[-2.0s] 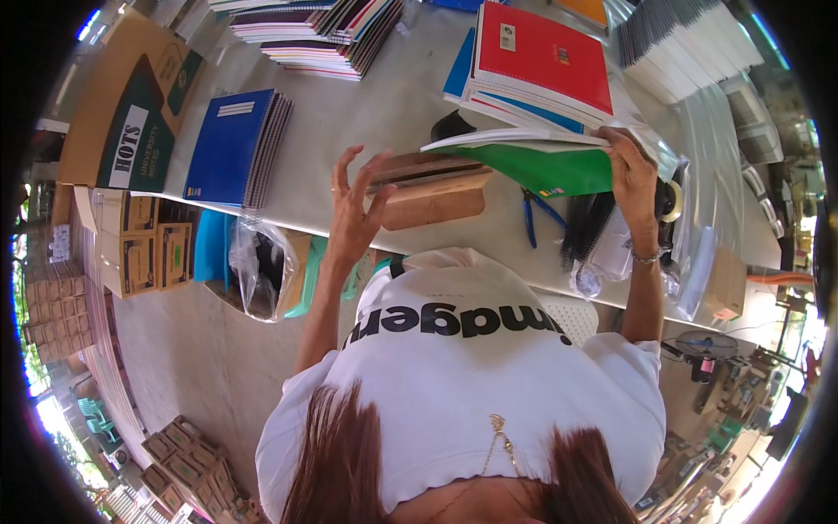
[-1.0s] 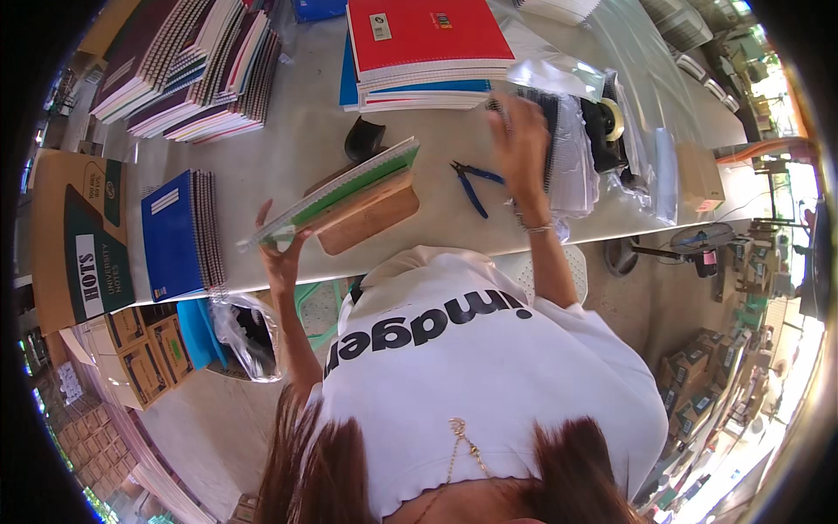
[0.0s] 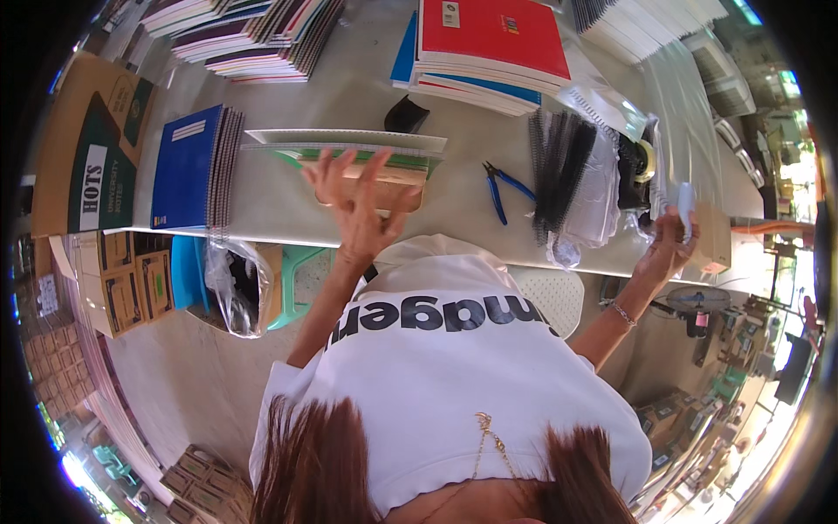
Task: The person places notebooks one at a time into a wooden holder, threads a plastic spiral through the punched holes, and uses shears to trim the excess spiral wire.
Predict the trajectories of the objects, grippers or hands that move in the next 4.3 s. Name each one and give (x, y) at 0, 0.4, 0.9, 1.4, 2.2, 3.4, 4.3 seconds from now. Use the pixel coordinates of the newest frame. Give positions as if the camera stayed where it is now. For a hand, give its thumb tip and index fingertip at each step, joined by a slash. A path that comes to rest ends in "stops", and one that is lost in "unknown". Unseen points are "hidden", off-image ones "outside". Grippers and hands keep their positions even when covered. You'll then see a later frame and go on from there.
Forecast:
green notebook: (347, 149) (335, 146) (340, 142) (337, 143) (339, 143) (328, 148) (335, 153)
black spiral coil: hidden (520, 148) (481, 139) (476, 146) (465, 152) (484, 180) (470, 171)
black rubber pad tool: (406, 117) (406, 117) (406, 117) (406, 117) (406, 117) (442, 138) (445, 142)
left hand: (414, 190)/(383, 153) (448, 152)/(417, 130) (447, 150)/(423, 130) (449, 152)/(423, 131) (443, 160)/(436, 138) (439, 176)/(440, 156) (404, 164)/(380, 145)
right hand: (668, 210)/(685, 208) (494, 141)/(494, 124) (468, 147)/(465, 131) (468, 151)/(466, 135) (461, 165)/(459, 153) (443, 159)/(424, 121) (445, 165)/(433, 144)

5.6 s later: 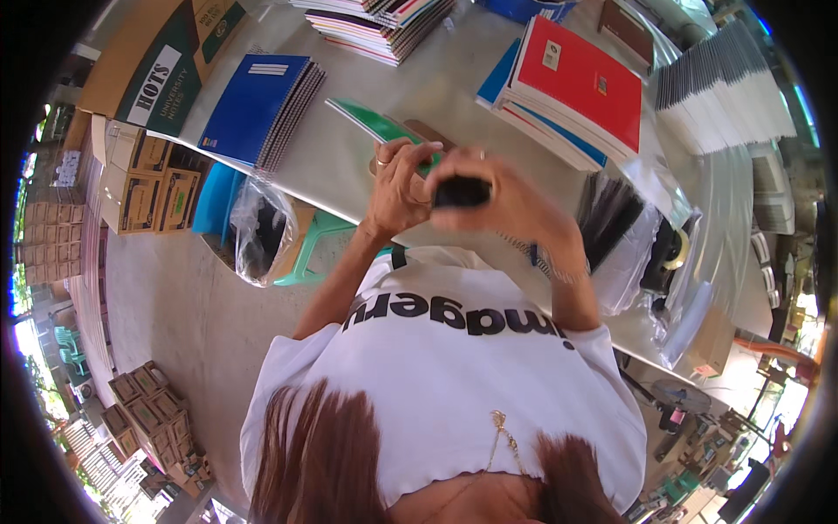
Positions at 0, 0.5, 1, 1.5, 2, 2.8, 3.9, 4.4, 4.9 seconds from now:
green notebook: (395, 135) (399, 143) (413, 154) (412, 150) (420, 164) (438, 169) (452, 161) stops
black spiral coil: (517, 244) (511, 258) (480, 220) (470, 201) (452, 199) (459, 188) (470, 160) (457, 157) (456, 150)
black rubber pad tool: (461, 193) (450, 212) (453, 151) (441, 138) (429, 152) (432, 134) (427, 109) (445, 121) (426, 104)
left hand: (445, 203)/(435, 148) (437, 195)/(409, 144) (451, 204)/(410, 136) (403, 150)/(362, 113) (401, 150)/(363, 114) (410, 158)/(380, 106) (384, 112)/(384, 96) (386, 111)/(384, 83) (390, 104)/(386, 72)
right hand: (445, 221)/(438, 188) (439, 227)/(427, 193) (434, 172)/(432, 143) (427, 183)/(414, 158) (422, 165)/(410, 151) (415, 148)/(418, 129) (416, 97)/(412, 101) (435, 102)/(440, 101) (433, 104)/(425, 98)

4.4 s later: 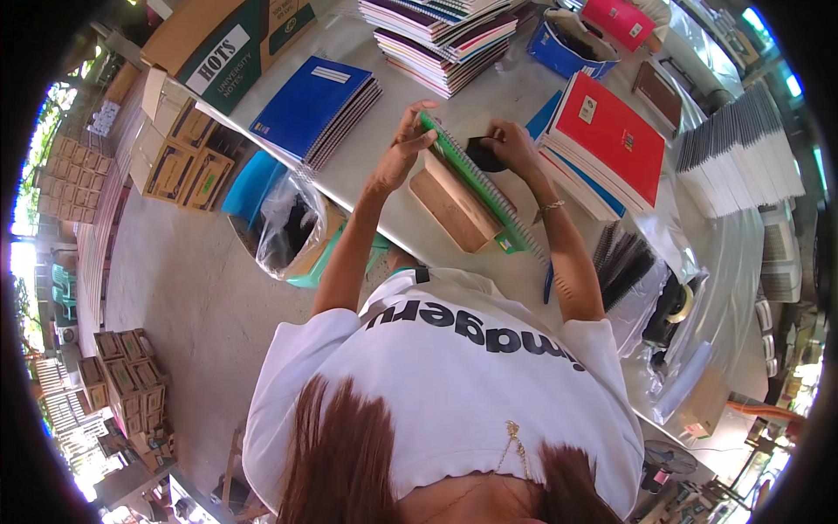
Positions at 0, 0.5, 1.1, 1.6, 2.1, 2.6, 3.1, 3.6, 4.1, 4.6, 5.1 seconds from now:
green notebook: (481, 187) (483, 186) (484, 186) (490, 190) (498, 190) (503, 216) (508, 213) (509, 212) (511, 213) (512, 212) (501, 210)
black spiral coil: (492, 187) (492, 181) (490, 178) (499, 182) (506, 171) (511, 208) (516, 205) (518, 202) (520, 200) (521, 196) (508, 199)
black rubber pad tool: (486, 153) (473, 135) (473, 120) (478, 135) (489, 147) (499, 160) stops
blue-handled shears: (549, 279) (549, 279) (549, 279) (549, 279) (549, 279) (560, 281) (497, 278) (427, 200) (425, 203) (426, 235) (541, 280)
left hand: (437, 134)/(438, 109) (442, 129)/(442, 99) (441, 129)/(434, 93) (446, 132)/(441, 95) (447, 152)/(439, 131) (444, 183)/(445, 173) (443, 180)/(452, 167) (431, 187)/(445, 170) (431, 192)/(445, 174) (428, 195)/(446, 176) (440, 185)/(453, 173)
right hand: (479, 136)/(483, 136) (477, 137)/(470, 130) (486, 124)/(469, 118) (479, 125)/(465, 113) (507, 178)/(504, 157) (543, 289)/(578, 278) (495, 269)/(530, 256) (414, 217)/(440, 189) (414, 218)/(440, 194) (424, 216)/(425, 209) (533, 273)/(543, 259)

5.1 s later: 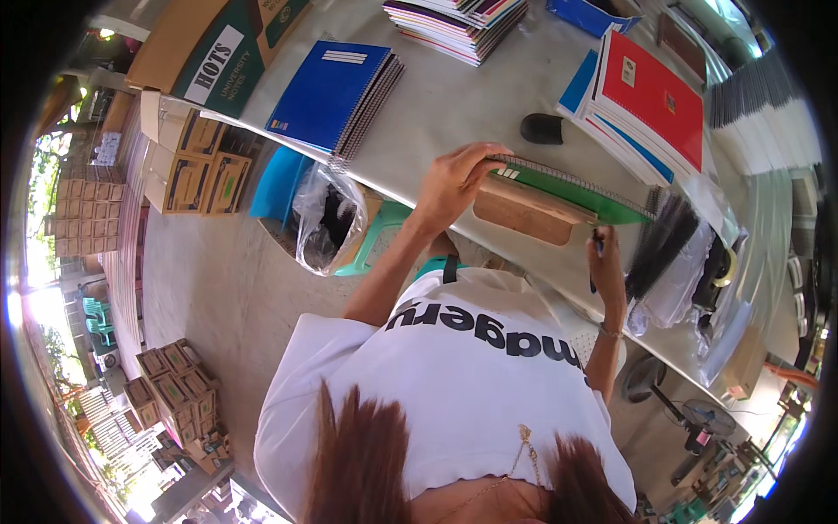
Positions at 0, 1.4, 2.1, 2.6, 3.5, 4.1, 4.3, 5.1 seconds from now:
green notebook: (566, 191) (335, 84) (329, 90) stops
red notebook: (653, 98) (653, 98) (653, 98) (653, 98) (658, 96) (683, 91) (694, 134) (611, 187)
black spiral coil: (574, 179) (369, 88) (365, 98) stops
blue-handled shears: (597, 252) (622, 250) (608, 242) stops
left hand: (494, 165)/(507, 151) (342, 119)/(333, 99) (340, 139)/(341, 126) (490, 191)/(498, 156) (507, 175)/(509, 141) (510, 176)/(512, 140) (509, 175)/(511, 140) (515, 170)/(482, 113)
right hand: (586, 243)/(594, 227) (597, 224)/(604, 209) (638, 210)/(648, 200) (649, 134)/(659, 109) (659, 150)/(661, 115) (733, 133)/(727, 111) (758, 167)/(757, 146) (666, 206)/(656, 179)

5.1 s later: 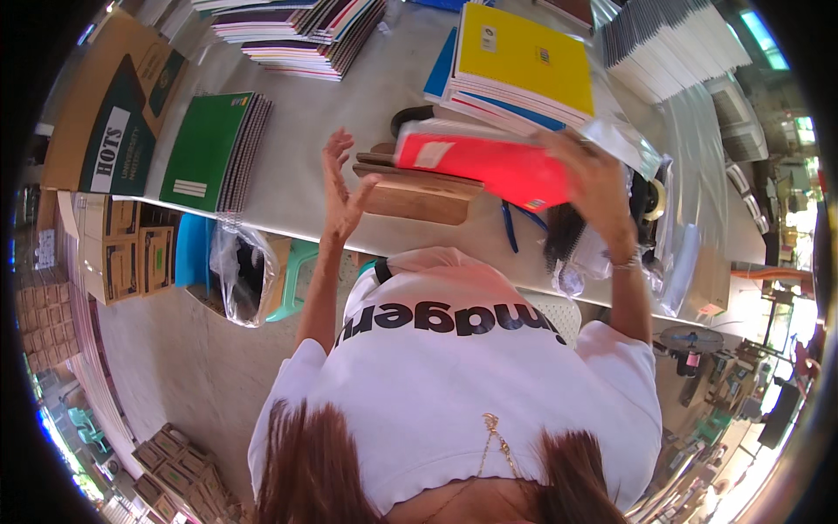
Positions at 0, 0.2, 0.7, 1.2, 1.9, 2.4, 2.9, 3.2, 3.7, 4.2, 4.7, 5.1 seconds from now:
red notebook: (487, 161) (408, 161) (412, 163) (403, 151) (393, 149) (394, 142) stops
left hand: (384, 177)/(342, 129) (372, 178)/(328, 125) (361, 174)/(348, 150) (295, 147)/(279, 119) (490, 185)/(475, 148) (490, 170)/(477, 151) (489, 172)/(477, 153) (491, 172)/(478, 149) (487, 169)/(479, 147) (484, 165)/(482, 147) (486, 168)/(486, 147) (485, 178)/(496, 162)
right hand: (557, 160)/(536, 137) (484, 173)/(482, 141) (536, 198)/(553, 181) (571, 234)/(572, 242) (658, 216)/(678, 215) (515, 167)/(519, 154) (511, 175)/(511, 161) (507, 175)/(510, 160) (507, 173)/(508, 157) (517, 173)/(512, 160) (515, 172)/(513, 158) (508, 179)/(509, 176)

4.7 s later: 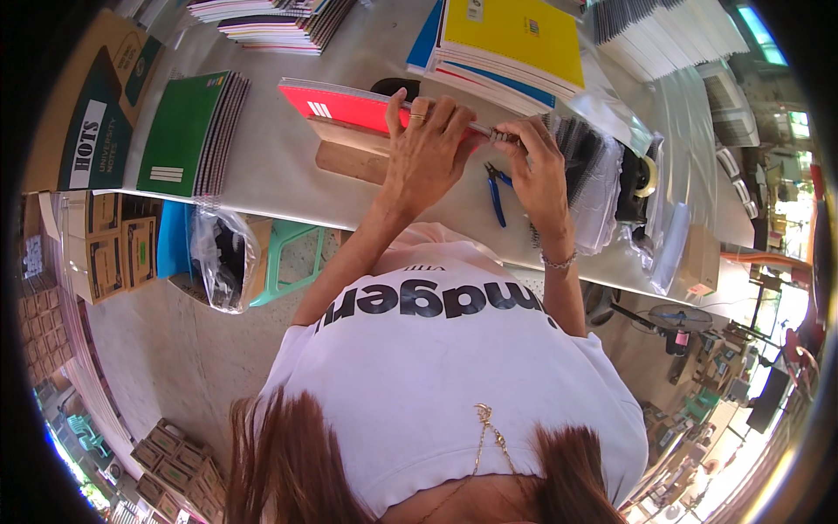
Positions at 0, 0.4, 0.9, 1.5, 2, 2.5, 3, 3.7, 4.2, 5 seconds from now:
red notebook: (375, 113) (375, 111) (361, 120) (359, 123) (356, 116) (365, 134) (360, 124) (348, 126) (347, 132) (353, 134)
black spiral coil: (505, 136) (503, 139) (493, 186) (493, 204) (503, 201) (488, 189) (480, 185) (485, 212) (491, 234) (450, 197)
black rubber pad tool: (394, 86) (394, 86) (392, 93) (450, 145) (469, 152) (474, 157) (469, 156) (449, 168) (425, 192) (390, 138)
left hand: (473, 138)/(472, 117) (471, 148)/(483, 132) (455, 184)/(460, 166) (451, 189)/(456, 170) (449, 181)/(457, 160) (430, 170)/(416, 146) (429, 169)/(418, 143) (418, 185)/(403, 145) (416, 191)/(381, 130) (398, 176)/(347, 105)
right hand: (503, 143)/(501, 127) (496, 149)/(497, 147) (406, 113)/(388, 87) (451, 168)/(435, 125) (494, 153)/(452, 120) (471, 184)/(449, 149) (479, 193)/(456, 152) (449, 196)/(425, 159) (441, 216)/(405, 176) (396, 182)/(369, 143)

